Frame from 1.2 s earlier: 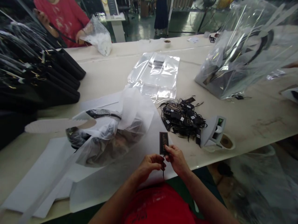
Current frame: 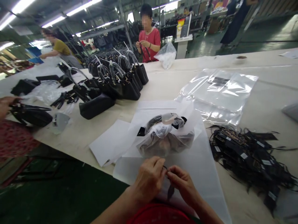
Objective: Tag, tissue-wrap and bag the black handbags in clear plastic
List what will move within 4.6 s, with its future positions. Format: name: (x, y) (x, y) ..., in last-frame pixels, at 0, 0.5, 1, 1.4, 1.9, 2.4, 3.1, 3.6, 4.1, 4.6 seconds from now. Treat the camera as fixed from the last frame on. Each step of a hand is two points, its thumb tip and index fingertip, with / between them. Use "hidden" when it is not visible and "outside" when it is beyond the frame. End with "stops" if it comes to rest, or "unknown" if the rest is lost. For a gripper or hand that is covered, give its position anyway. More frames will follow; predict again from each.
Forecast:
black hang tag with string: (171, 190) (164, 161) hidden hidden hidden (158, 158) (160, 157) (161, 160) (161, 164) (152, 164)
tissue-wrapped black handbag: (165, 137) (164, 137) (159, 135) (161, 134) (163, 136) (160, 137) (162, 136) (161, 137) (159, 138) (162, 136)
left hand: (161, 165)/(164, 159) (153, 153)/(157, 151) (145, 131)/(149, 130) (149, 133)/(152, 132) (145, 137)/(144, 138) (140, 133)/(140, 134) (145, 133)/(144, 135) (139, 141)/(141, 143) (147, 147)/(146, 152) (147, 151)/(147, 155)
right hand: (169, 172)/(169, 176) (160, 145)/(161, 146) (155, 135)/(154, 136) (154, 134)/(152, 137) (153, 138)/(153, 142) (152, 140)/(152, 142) (154, 141)/(151, 140) (153, 140)/(152, 144) (155, 151)/(155, 143) (151, 167)/(151, 163)

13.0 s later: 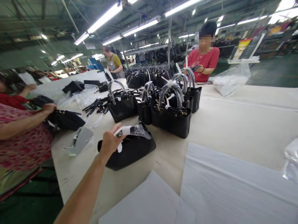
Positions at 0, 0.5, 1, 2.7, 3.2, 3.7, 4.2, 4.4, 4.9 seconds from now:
black handbag with gold emblem: (129, 150) (137, 199) outside hidden hidden hidden hidden hidden hidden
white tissue sheet: (240, 184) (240, 184) (240, 184) (240, 184) (240, 184) (240, 184) outside outside hidden
left hand: (128, 133)/(117, 124) (151, 168)/(125, 154) unknown

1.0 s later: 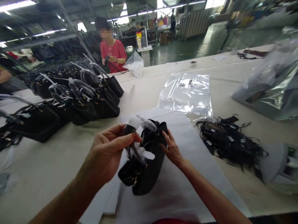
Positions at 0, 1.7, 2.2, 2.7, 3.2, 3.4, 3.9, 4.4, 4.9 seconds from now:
black handbag with gold emblem: (146, 159) (163, 140) (168, 142) stops
white tissue sheet: (179, 184) (179, 184) (179, 184) (179, 184) (185, 171) (183, 169) (178, 171) (177, 172) (177, 174)
left hand: (136, 136)/(136, 132) (173, 112)/(164, 109) unknown
right hand: (160, 142)/(162, 131) (170, 112)/(167, 114) (274, 176)/(268, 169) outside (193, 223)/(184, 209) (191, 217)/(183, 202) (186, 205)/(180, 195) (187, 222)/(178, 214) (186, 222)/(176, 204)

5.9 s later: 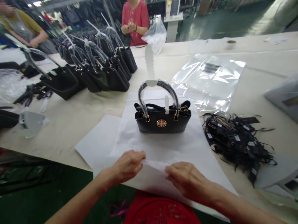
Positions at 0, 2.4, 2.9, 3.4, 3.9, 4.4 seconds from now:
black handbag with gold emblem: (162, 121) hidden hidden (171, 165) (170, 167) (169, 164)
white tissue sheet: (163, 146) (155, 122) (158, 114) (135, 155) (136, 164) (145, 166)
right hand: (168, 177)/(168, 175) (159, 115)/(158, 109) (156, 114)/(155, 113) (150, 143)/(148, 144) (161, 164)/(151, 152) (168, 172)/(164, 162)

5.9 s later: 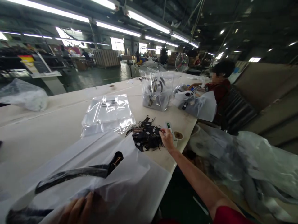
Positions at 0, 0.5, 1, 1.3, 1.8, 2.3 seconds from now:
black handbag with gold emblem: hidden hidden (87, 196) (89, 198) (86, 205) (84, 199)
white tissue sheet: hidden hidden (103, 193) (91, 207) (78, 219) (76, 215)

